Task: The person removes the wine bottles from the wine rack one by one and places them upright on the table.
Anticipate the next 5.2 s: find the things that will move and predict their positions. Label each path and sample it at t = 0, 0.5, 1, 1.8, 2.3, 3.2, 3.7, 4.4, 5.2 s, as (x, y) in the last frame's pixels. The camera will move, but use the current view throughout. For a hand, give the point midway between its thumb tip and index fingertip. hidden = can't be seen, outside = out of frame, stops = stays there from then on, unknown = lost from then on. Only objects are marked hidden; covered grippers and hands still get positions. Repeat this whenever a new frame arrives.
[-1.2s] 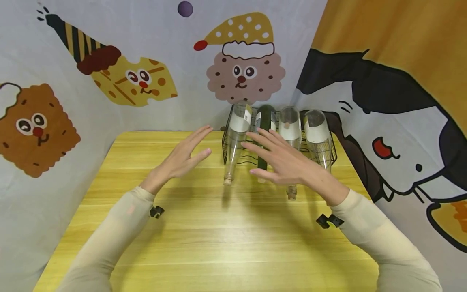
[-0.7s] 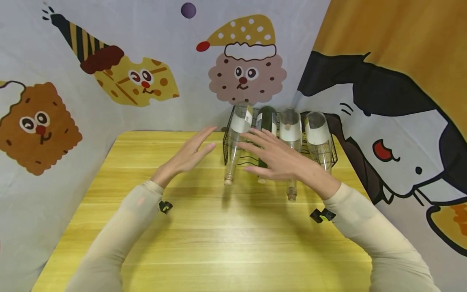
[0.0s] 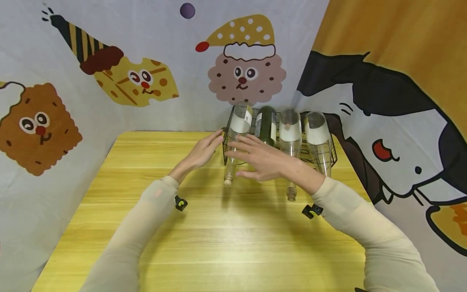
clear glass wine bottle with cork and white label: (237, 137) (237, 137) (237, 137) (237, 137) (237, 136) (239, 127) (241, 126) (246, 127) (250, 133)
right hand: (232, 164) (230, 171) (230, 172) (231, 175) (230, 171) (233, 144) (243, 140) (252, 136) (253, 133)

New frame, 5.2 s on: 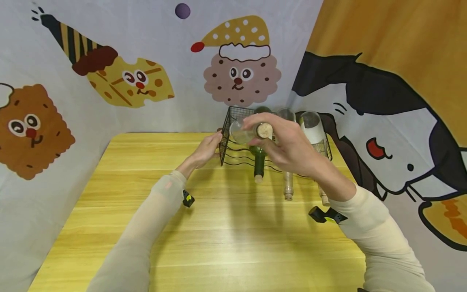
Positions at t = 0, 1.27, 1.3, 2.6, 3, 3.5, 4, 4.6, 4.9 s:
clear glass wine bottle with cork and white label: (247, 132) (235, 168) stops
right hand: (249, 133) (235, 150) (234, 151) (231, 149) (231, 147) (230, 146) (235, 145) (255, 143) (272, 140)

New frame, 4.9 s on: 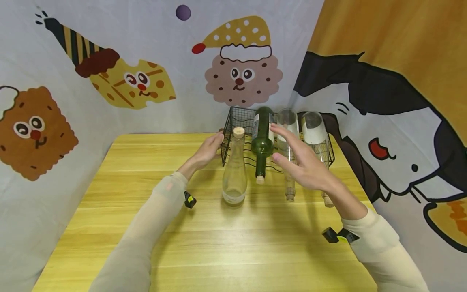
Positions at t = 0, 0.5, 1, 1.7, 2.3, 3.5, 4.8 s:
right hand: (273, 141) (299, 131) (327, 124) (342, 134) (335, 139) stops

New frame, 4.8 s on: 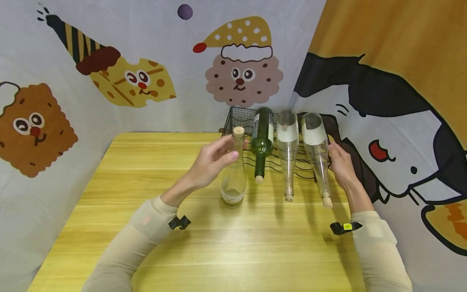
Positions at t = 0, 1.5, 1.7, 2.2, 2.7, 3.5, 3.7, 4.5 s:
clear glass wine bottle with cork and white label: (234, 171) (233, 172) (229, 169) (208, 161) (185, 151) (145, 142) (138, 140) (130, 135)
left hand: (242, 145) (243, 144) (238, 141) (211, 127) (181, 113) (131, 99) (123, 97) (115, 94)

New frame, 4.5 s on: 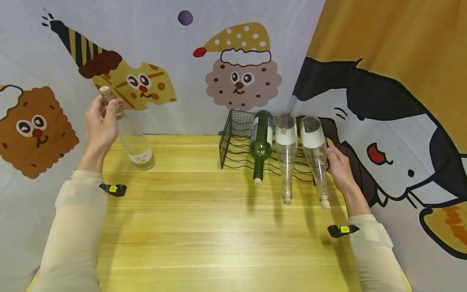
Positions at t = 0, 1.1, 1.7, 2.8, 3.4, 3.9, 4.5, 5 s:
left hand: (117, 97) (116, 97) (107, 92) (124, 97) (170, 108) (202, 115) (215, 124) (220, 127)

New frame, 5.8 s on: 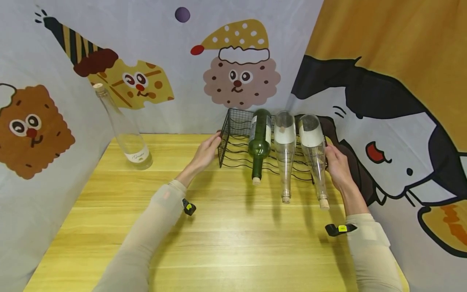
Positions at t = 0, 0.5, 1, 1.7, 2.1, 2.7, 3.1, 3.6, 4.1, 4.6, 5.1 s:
right hand: (329, 143) (330, 144) (331, 144) (340, 134) (324, 130) (290, 147) (272, 158) (262, 170) (259, 176) (256, 179) (255, 177)

